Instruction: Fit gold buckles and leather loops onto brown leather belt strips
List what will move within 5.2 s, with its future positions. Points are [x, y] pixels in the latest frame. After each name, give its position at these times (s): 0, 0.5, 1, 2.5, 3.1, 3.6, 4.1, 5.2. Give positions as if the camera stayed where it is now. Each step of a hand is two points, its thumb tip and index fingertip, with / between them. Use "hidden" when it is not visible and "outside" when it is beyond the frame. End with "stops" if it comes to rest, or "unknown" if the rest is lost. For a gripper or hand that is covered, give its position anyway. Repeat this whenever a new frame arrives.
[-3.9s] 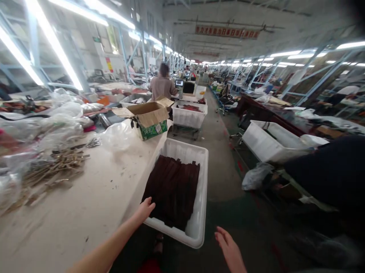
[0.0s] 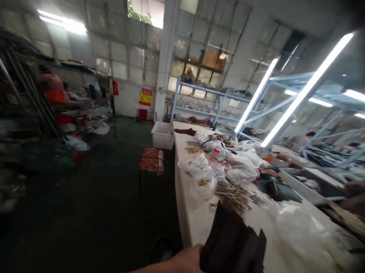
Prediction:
bundle of brown leather strips: [231, 246] [148, 153] [174, 129] [192, 134] [185, 131] stops
left hand: outside/[214, 264] [145, 153]/[146, 156] [174, 126]/[174, 130] [196, 131]/[196, 132] [183, 131]/[186, 132] [182, 134]/[185, 133] [187, 137]/[188, 137] unknown

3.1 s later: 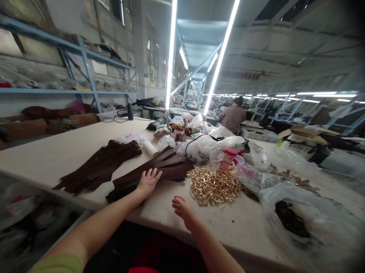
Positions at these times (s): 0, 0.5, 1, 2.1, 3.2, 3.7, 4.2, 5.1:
single brown leather strip: hidden hidden hidden hidden [191, 208] [186, 220] [190, 218] [192, 227]
small brown leather loop: hidden hidden hidden hidden hidden [280, 218] [217, 208] [213, 216]
left hand: [153, 180]/[161, 173] [156, 189]/[162, 177] [181, 181]/[179, 178] unknown
right hand: [175, 199]/[174, 197] [188, 217]/[186, 212] [207, 206]/[205, 203] [247, 215]/[246, 206] [277, 219]/[281, 215] [278, 216]/[282, 219] [220, 208]/[219, 204] [215, 217]/[212, 218]

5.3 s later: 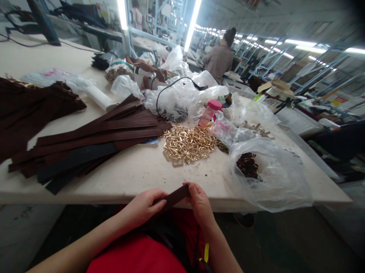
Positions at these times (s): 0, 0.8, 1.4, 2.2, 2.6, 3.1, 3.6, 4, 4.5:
single brown leather strip: [161, 206] [161, 203] [150, 188] [148, 196] [155, 194] [155, 198] [155, 198] [155, 200] [157, 197]
gold buckle: hidden hidden hidden [176, 162] [176, 171] [177, 181] [176, 188] [178, 188] [166, 193]
small brown leather loop: [186, 187] [180, 190] hidden hidden hidden hidden hidden hidden hidden
left hand: [166, 202]/[171, 204] [165, 199]/[166, 204] [165, 182]/[164, 184] [160, 183]/[161, 184] [164, 188]/[166, 189] [167, 194]/[168, 198] [164, 198]/[163, 204] [163, 199]/[163, 205] [168, 195]/[169, 198]
right hand: [190, 185]/[184, 184] [180, 191]/[178, 189] [178, 167]/[178, 168] [179, 162]/[179, 163] [184, 176]/[181, 176] [184, 182]/[184, 183] [182, 188]/[180, 180] [183, 186]/[183, 183] [171, 193]/[170, 187]

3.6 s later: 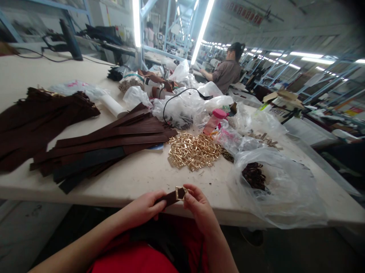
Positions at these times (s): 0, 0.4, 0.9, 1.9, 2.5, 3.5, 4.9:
single brown leather strip: [160, 202] [159, 204] [162, 201] [163, 205] [164, 207] [162, 210] [162, 211]
gold buckle: [181, 194] [182, 194] [171, 198] [170, 202] [169, 205] [168, 209] [167, 212]
left hand: [169, 203]/[168, 209] [168, 204]/[167, 210] [173, 200]/[174, 204] [176, 200]/[177, 208] [174, 203]/[174, 213] [172, 207]/[172, 217] [174, 211]/[168, 219]
right hand: [187, 194]/[185, 186] [188, 192]/[188, 189] [176, 198]/[175, 192] [180, 196]/[176, 198] [176, 200]/[176, 197] [179, 199]/[175, 204] [175, 209]/[173, 206]

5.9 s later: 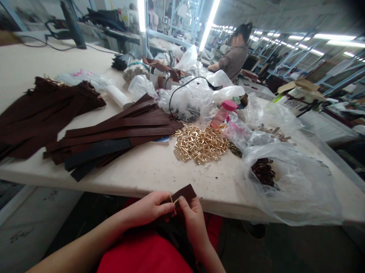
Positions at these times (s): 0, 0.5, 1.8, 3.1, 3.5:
single brown leather strip: [170, 202] [171, 201] [173, 194] [183, 189] [173, 188]
gold buckle: [174, 203] [174, 202] [180, 190] [186, 187] [178, 185]
small brown leather loop: hidden hidden hidden [273, 171] [194, 177]
left hand: [178, 208]/[175, 214] [178, 209]/[177, 213] [180, 196]/[177, 186] [195, 188]/[190, 190] [185, 185]/[182, 187]
right hand: [182, 198]/[181, 190] [182, 201]/[180, 198] [185, 198]/[182, 190] [274, 171]/[271, 172] [195, 184]/[194, 177]

